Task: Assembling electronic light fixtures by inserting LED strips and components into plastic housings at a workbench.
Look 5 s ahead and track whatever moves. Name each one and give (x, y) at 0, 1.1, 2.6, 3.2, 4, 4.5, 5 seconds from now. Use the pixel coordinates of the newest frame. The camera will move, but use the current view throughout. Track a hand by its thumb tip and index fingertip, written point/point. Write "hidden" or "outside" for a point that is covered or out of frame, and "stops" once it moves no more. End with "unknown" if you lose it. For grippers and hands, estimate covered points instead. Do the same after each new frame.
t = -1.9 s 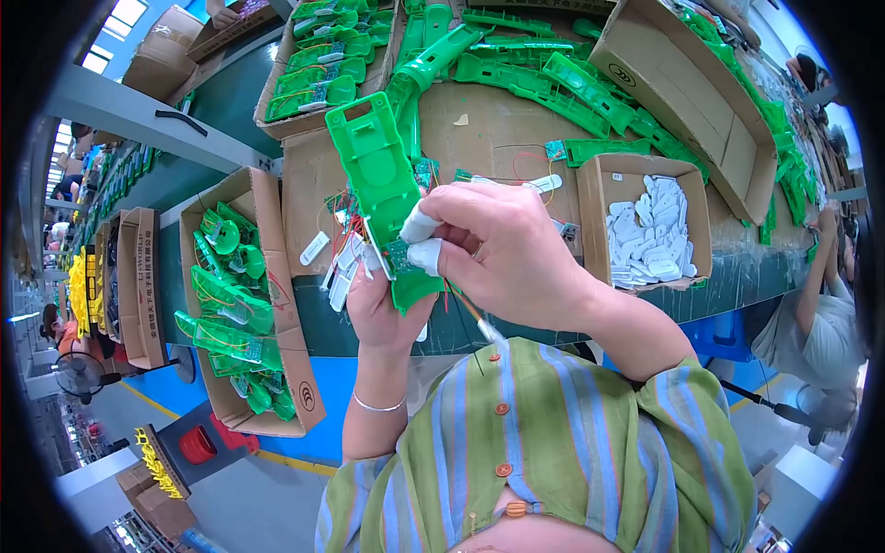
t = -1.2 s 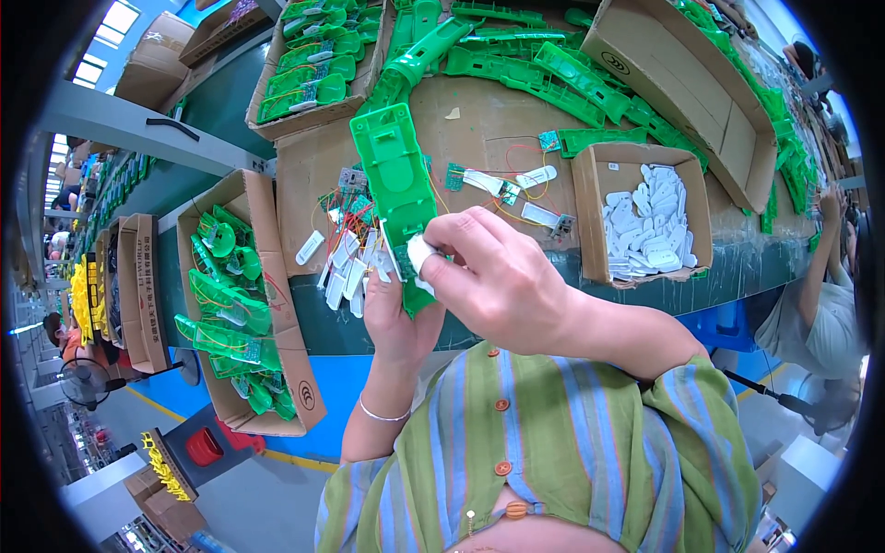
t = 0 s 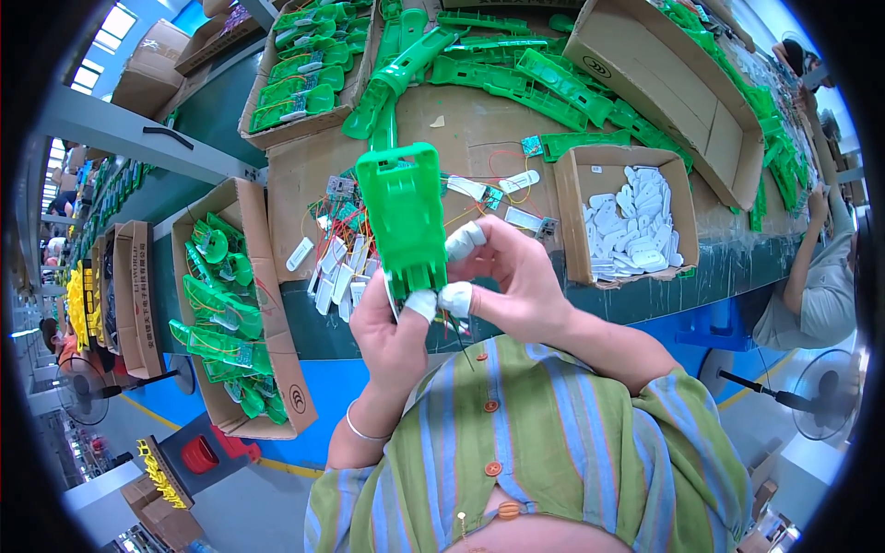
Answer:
green plastic housing: (407, 228) (390, 218) (442, 266) (461, 284) (244, 271) (229, 261) (217, 252)
green plastic housing: (564, 86) (564, 86) (564, 86) (564, 86) (560, 77) (462, 120) (454, 238)
circuit board with wired LED strip: (419, 293) (402, 268) (444, 319) (454, 333) (254, 306) hidden hidden
small white plastic switch cover: (390, 297) (380, 270) (420, 305) (434, 322) hidden hidden hidden
left hand: (422, 295)/(420, 260) (425, 274)/(415, 239) (408, 289)/(460, 268) (468, 353)/(458, 266) (270, 304)/(224, 272) (238, 232)/(210, 209) (476, 306)/(450, 248)
right hand: (450, 298)/(449, 255) (522, 223)/(529, 210) (520, 212)/(531, 203) (488, 221)/(479, 189) (553, 104)/(562, 61) (479, 155)/(447, 127) (596, 209)/(586, 177)

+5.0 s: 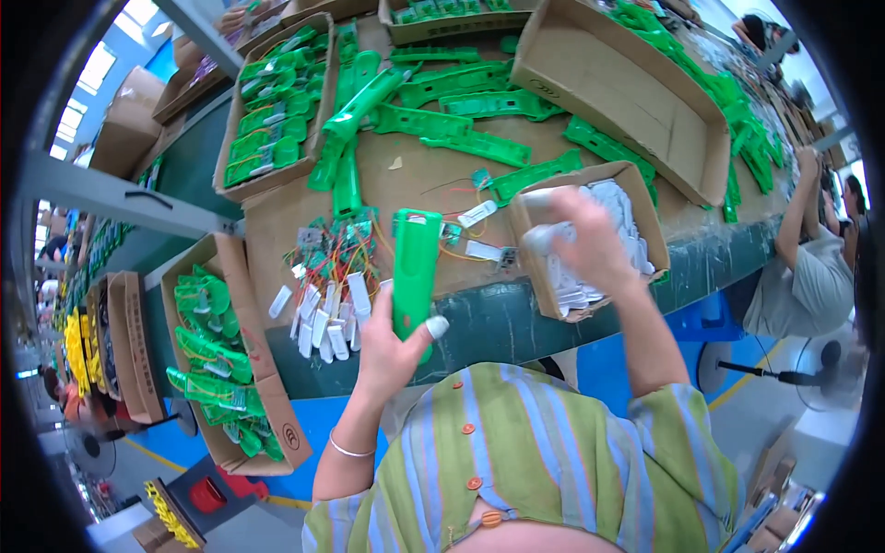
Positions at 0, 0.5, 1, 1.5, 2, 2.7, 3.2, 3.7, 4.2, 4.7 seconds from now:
green plastic housing: (415, 276) (392, 275) (378, 296) (375, 300) (390, 302) (298, 307) (268, 304) (307, 312) (344, 272) (352, 277)
circuit board with wired LED strip: (481, 178) (481, 178) (481, 178) (481, 178) (481, 178) (450, 189) (385, 291) (398, 296) (363, 321) (368, 322)
small white plastic switch cover: hidden (585, 212) (427, 263) (411, 320) (411, 322) (331, 325) (322, 323) (366, 338) (353, 310) (354, 306)
left hand: (444, 338)/(416, 284) (421, 320)/(379, 272) (405, 330)/(380, 292) (417, 341)/(378, 290) (426, 343)/(396, 290) (340, 332)/(331, 291) (332, 334)/(329, 268) (381, 335)/(339, 281) (348, 315)/(367, 277) (346, 314)/(367, 280)
right hand: (554, 231)/(539, 202) (593, 202)/(582, 188) (456, 246)/(429, 262) (427, 318)/(426, 314) (425, 327)/(424, 318) (463, 194)/(463, 184) (417, 281)/(400, 258) (422, 280)/(416, 267) (391, 308)/(388, 296) (402, 315)/(388, 304)

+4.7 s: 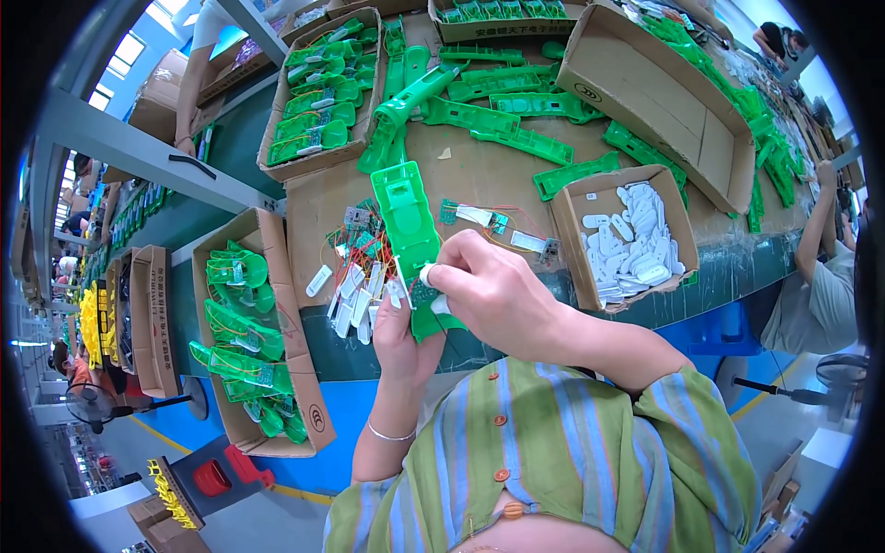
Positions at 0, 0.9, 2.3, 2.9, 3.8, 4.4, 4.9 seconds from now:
green plastic housing: (413, 246) (398, 235) (398, 246) (392, 251) (440, 306) (229, 279) (235, 276)
green plastic housing: (470, 119) (470, 119) (470, 119) (470, 119) (470, 119) (470, 119) (484, 92)
circuit board with wired LED strip: (425, 293) (422, 292) (418, 308) (424, 302) (438, 346) (226, 291) hidden
small white plastic switch cover: (402, 283) (397, 296) (401, 312) (411, 315) (421, 338) hidden hidden
left hand: (394, 290)/(417, 259) (435, 300)/(424, 259) (441, 306)/(421, 265) (445, 307)/(415, 281) (453, 357)/(446, 297) (248, 276)/(225, 274) (394, 246)/(360, 208)
right hand: (453, 292)/(442, 279) (474, 303)/(446, 287) (459, 308)/(463, 272) (455, 317)/(444, 285) (468, 277)/(446, 237) (504, 135)/(508, 101) (533, 104)/(534, 96)

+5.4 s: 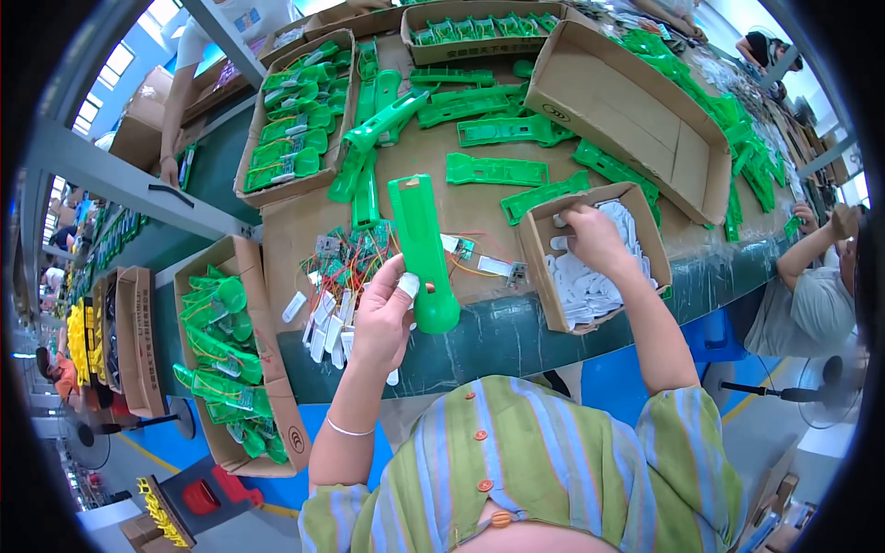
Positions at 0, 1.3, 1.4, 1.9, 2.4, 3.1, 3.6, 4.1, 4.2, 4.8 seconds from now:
green plastic housing: (425, 252) (384, 306) (382, 315) (336, 328) (358, 307) (309, 291) (328, 273) (348, 264) stops
circuit board with wired LED strip: (502, 274) (502, 274) (502, 274) (504, 272) (428, 304) (409, 252) (399, 231) (364, 309) (363, 310) (370, 316)
small white plastic switch cover: hidden (414, 330) (411, 343) (355, 346) (389, 330) (323, 310) (322, 304) (351, 307) (350, 307) (356, 314)
left hand: (413, 279)/(418, 251) (429, 350)/(370, 292) (421, 355)/(369, 302) (362, 352)/(347, 318) (402, 339)/(396, 283) (329, 318)/(332, 269) (315, 310)/(346, 272) (348, 313)/(360, 277) (347, 314)/(360, 278) (358, 324)/(370, 287)
right hand: (570, 228)/(560, 214) (421, 334)/(421, 319) (428, 338)/(420, 331) (503, 251)/(495, 245) (436, 296)/(430, 289) (441, 251)/(442, 222) (427, 234)/(420, 210) (391, 301)/(383, 289) (392, 300)/(382, 289) (404, 331)/(389, 313)

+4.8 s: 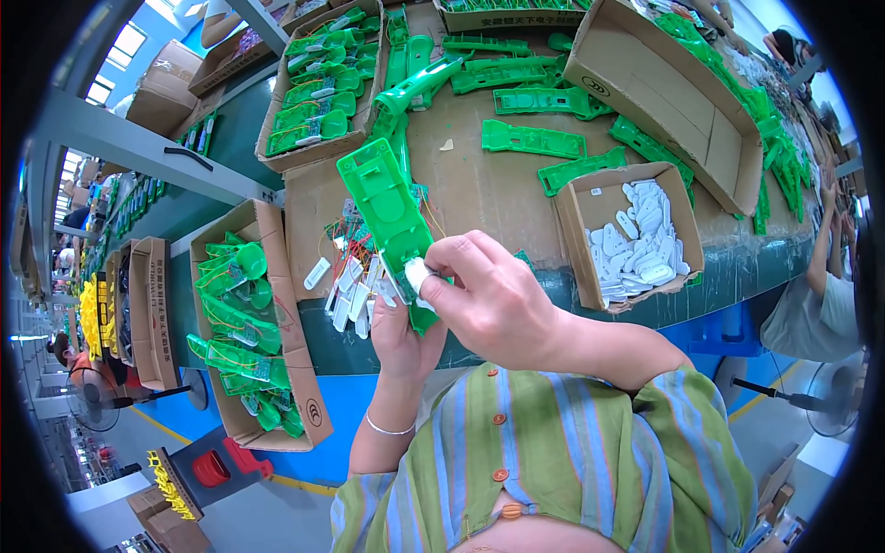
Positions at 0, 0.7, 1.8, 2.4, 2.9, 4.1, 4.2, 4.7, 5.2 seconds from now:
green plastic housing: (393, 228) (410, 237) (395, 227) (400, 223) (425, 230) (372, 247) (400, 219) (394, 202) (428, 227)
circuit board with wired LED strip: (416, 279) (426, 290) (420, 290) (419, 267) (445, 298) (445, 323) (442, 281) (426, 272) (453, 294)
circuit board with wired LED strip: (497, 216) (497, 216) (497, 216) (566, 180) (551, 171) stops
small white plastic switch cover: (393, 279) (408, 287) (389, 286) (389, 255) (416, 302) hidden hidden (378, 269) (432, 296)
left hand: (394, 290)/(409, 251) (402, 297)/(417, 263) (419, 286)/(424, 256) (413, 252)/(413, 238) (451, 307)/(443, 258) (411, 312)/(412, 262) (422, 275)/(422, 228) (410, 276)/(388, 239) (474, 300)/(455, 253)
right hand: (445, 299)/(432, 278) (460, 309)/(449, 292) (485, 284)/(466, 243) (549, 217)/(534, 154) (472, 298)/(457, 247) (461, 322)/(423, 273) (457, 342)/(438, 324) (512, 195)/(519, 185) (494, 301)/(502, 266)

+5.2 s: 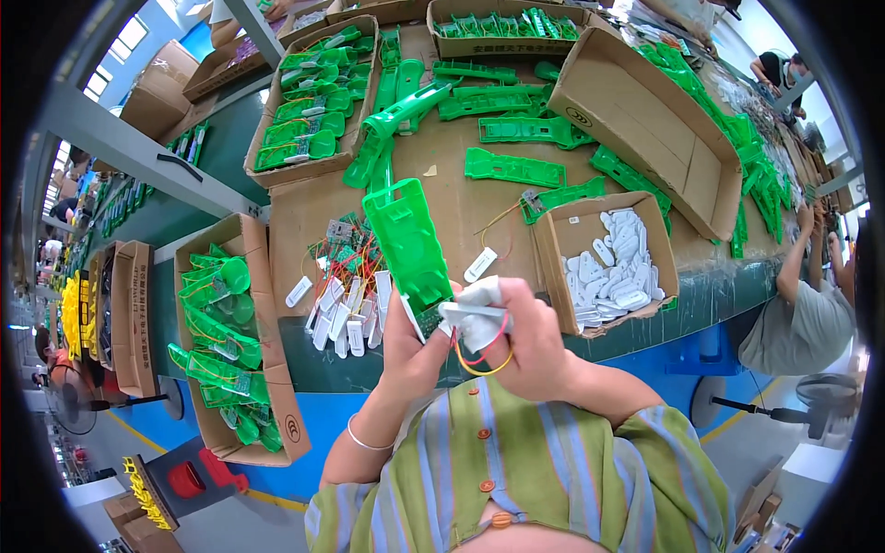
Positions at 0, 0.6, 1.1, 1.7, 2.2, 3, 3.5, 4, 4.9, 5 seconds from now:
green plastic housing: (411, 252) (427, 265) (461, 313) (465, 310) (463, 312) (214, 321) hidden hidden (216, 319) (216, 319)
green plastic housing: (514, 169) (514, 169) (514, 169) (514, 169) (514, 169) (518, 167) (430, 279) (417, 265) (434, 289) (435, 288)
circuit board with wired LED strip: (431, 318) (437, 321) (427, 346) (431, 344) (435, 349) hidden hidden hidden hidden hidden
left hand: (451, 323)/(435, 278) (449, 332)/(436, 282) (431, 358)/(433, 319) (437, 359)/(433, 311) (442, 359)/(432, 308) (196, 320)/(177, 321) (368, 294)/(402, 290) (404, 305)/(410, 273) (468, 347)/(415, 280) (467, 344)/(415, 279)
right hand: (471, 326)/(479, 293) (476, 314)/(472, 285) (470, 250)/(461, 213) (451, 265)/(433, 235) (447, 266)/(435, 235) (526, 183)/(523, 153) (429, 304)/(425, 290) (577, 268)/(571, 257) (466, 328)/(468, 324) (468, 329)/(469, 326)

